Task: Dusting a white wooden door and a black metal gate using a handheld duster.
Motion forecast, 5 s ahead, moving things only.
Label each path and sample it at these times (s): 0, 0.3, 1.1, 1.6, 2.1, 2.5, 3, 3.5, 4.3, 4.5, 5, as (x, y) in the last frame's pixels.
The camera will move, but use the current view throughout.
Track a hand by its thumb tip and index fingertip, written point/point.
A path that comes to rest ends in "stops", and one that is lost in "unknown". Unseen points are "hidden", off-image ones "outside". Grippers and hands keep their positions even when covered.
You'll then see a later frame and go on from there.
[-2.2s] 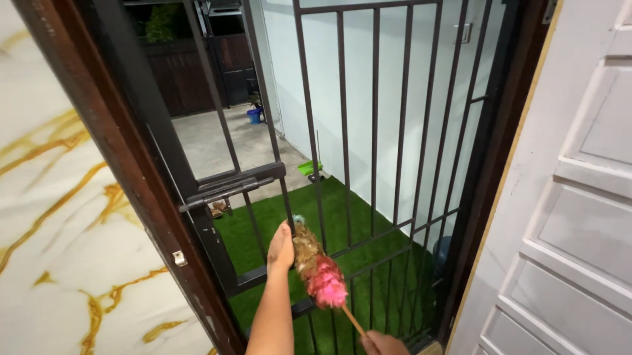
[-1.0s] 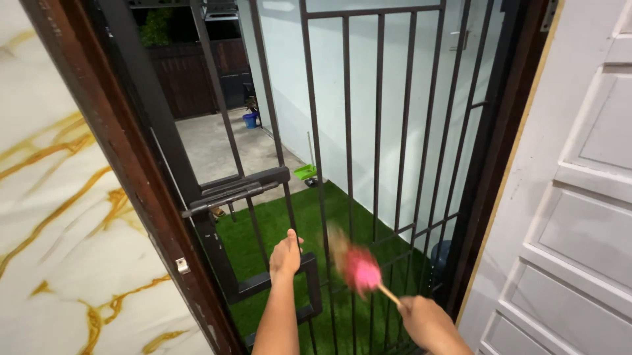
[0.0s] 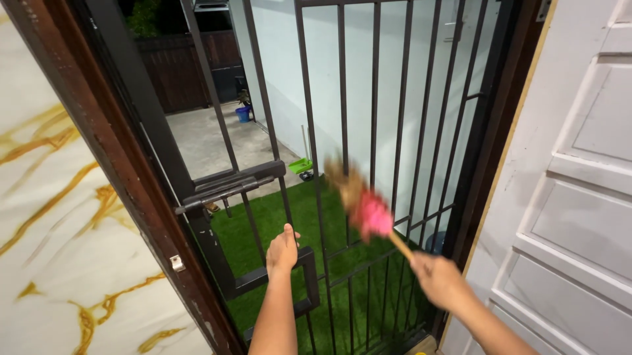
pink and brown feather duster: (366, 210) (377, 236) (411, 85) (407, 243) (449, 119) (424, 61) (402, 204) (410, 254) (454, 59) (423, 165) (483, 101)
right hand: (415, 266)/(413, 264) (424, 289)/(424, 288) (468, 161)/(467, 158) (478, 265)/(476, 266) (510, 201)/(501, 202) (480, 133)/(474, 137) (458, 257)/(456, 258) (460, 298)/(461, 301) (501, 128)/(502, 125) (476, 213)/(477, 212) (527, 185)/(527, 179)

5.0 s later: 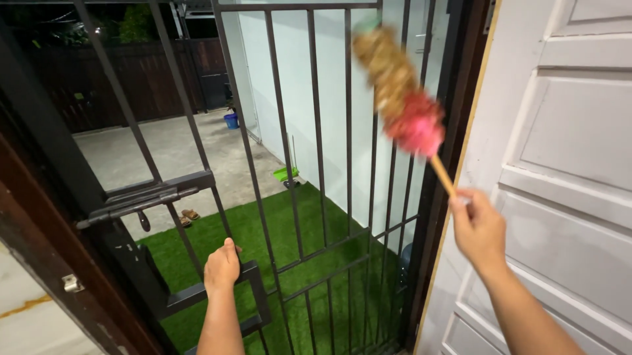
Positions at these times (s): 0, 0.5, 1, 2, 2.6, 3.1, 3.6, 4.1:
pink and brown feather duster: (408, 112) (376, 106) (375, 209) (396, 152) (400, 158) (376, 248) (318, 326) (361, 289)
right hand: (450, 199)/(453, 194) (424, 165)/(427, 164) (425, 263)/(423, 263) (444, 200)/(448, 198) (444, 219)/(445, 215) (413, 298)/(414, 300) (382, 354)/(378, 349) (382, 353)/(383, 351)

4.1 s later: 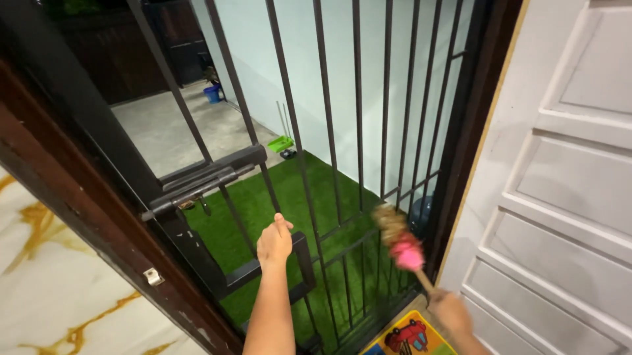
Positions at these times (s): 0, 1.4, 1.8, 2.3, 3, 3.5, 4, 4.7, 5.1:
pink and brown feather duster: (403, 246) (379, 272) (412, 232) (458, 189) (434, 210) (445, 201) (441, 203) (451, 190) (456, 188)
left hand: (278, 215)/(291, 228) (276, 217)/(286, 226) (319, 228)/(297, 213) (357, 172)/(332, 164) (331, 171)/(331, 179) (331, 171)/(330, 179) (330, 173)/(329, 181) stops
right hand: (432, 299)/(432, 297) (415, 347)/(411, 341) (444, 294)/(441, 292) (477, 260)/(472, 259) (481, 250)/(477, 252) (490, 243)/(486, 245) (490, 232)/(486, 236) (486, 223)/(483, 228) (489, 221)/(488, 227)

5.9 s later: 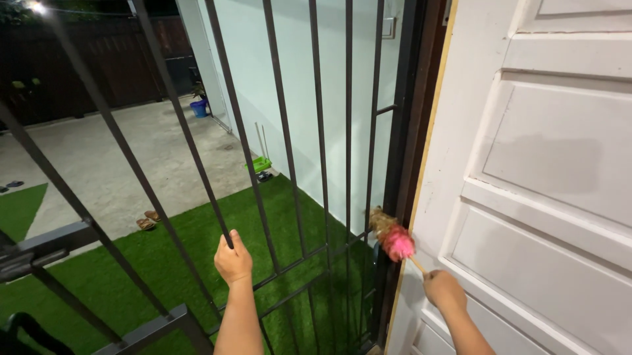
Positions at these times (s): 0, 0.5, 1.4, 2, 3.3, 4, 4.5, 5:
pink and brown feather duster: (394, 239) (383, 250) (385, 248) (390, 164) (382, 230) (388, 154) (363, 258) (368, 204)
right hand: (425, 272)/(428, 277) (416, 287)/(416, 290) (419, 289)/(417, 292) (408, 242)/(403, 240) (420, 284)/(419, 284) (431, 214)/(431, 217) (400, 303)/(401, 310) (405, 271)/(404, 269)

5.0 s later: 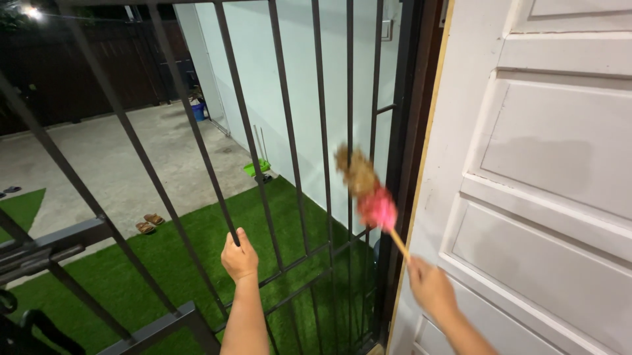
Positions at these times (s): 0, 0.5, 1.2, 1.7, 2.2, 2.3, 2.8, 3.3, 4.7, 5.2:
pink and brown feather duster: (372, 200) (390, 208) (379, 259) (384, 259) (377, 181) (374, 181) (382, 255) (373, 262) (378, 265) (374, 239)
right hand: (410, 264)/(408, 262) (436, 240)/(437, 244) (415, 309)/(419, 310) (415, 309)/(417, 310) (416, 249)/(415, 247) (413, 249)/(412, 246) (413, 305)/(414, 308) (408, 314)/(408, 317) (419, 310)/(416, 302) (411, 289)/(408, 283)

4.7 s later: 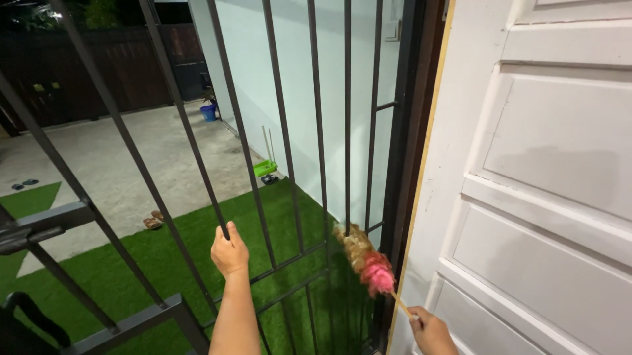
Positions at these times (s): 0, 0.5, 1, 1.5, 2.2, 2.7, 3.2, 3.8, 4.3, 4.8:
pink and brown feather duster: (373, 268) (367, 240) (373, 265) (395, 159) (373, 267) (381, 264) (391, 202) (391, 258) (386, 263) (380, 266)
right hand: (413, 317)/(410, 309) (403, 293)/(401, 287) (410, 313)/(408, 306) (436, 222)/(435, 211) (414, 311)/(411, 302) (418, 314)/(416, 306) (436, 246)/(433, 244) (434, 302)/(432, 295) (422, 311)/(420, 305) (422, 313)/(420, 307)

